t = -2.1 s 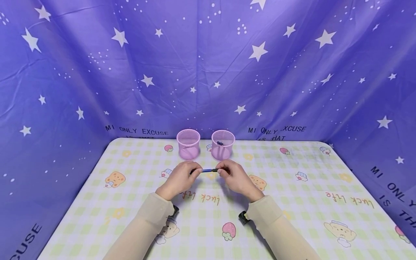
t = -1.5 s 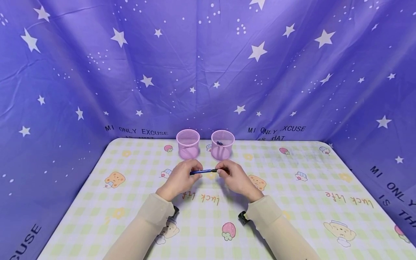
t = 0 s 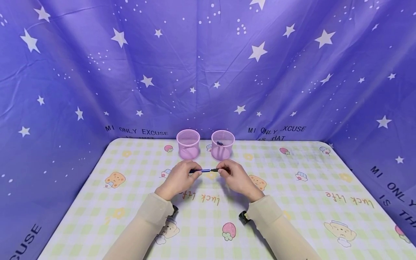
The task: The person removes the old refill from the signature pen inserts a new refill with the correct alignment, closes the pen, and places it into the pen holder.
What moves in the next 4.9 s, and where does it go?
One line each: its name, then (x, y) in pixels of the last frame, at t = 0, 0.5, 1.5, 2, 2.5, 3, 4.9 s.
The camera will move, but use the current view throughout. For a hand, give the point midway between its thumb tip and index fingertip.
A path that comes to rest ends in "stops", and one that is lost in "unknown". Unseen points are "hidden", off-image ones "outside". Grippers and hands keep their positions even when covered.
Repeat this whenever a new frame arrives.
blue pen barrel: (200, 170) (200, 170) (196, 169) (192, 168) (189, 168) (186, 169) (190, 178)
left hand: (207, 173) (206, 173) (203, 171) (198, 171) (195, 170) (192, 171) (193, 179)

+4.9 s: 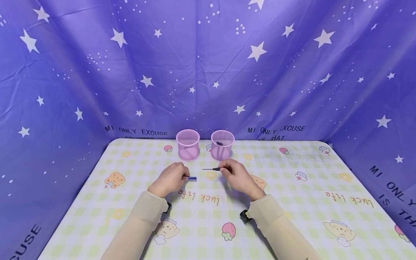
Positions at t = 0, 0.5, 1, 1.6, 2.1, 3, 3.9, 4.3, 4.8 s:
left hand: (192, 179) (191, 180) (191, 180) (190, 180) (190, 180) (195, 176) (203, 173) stops

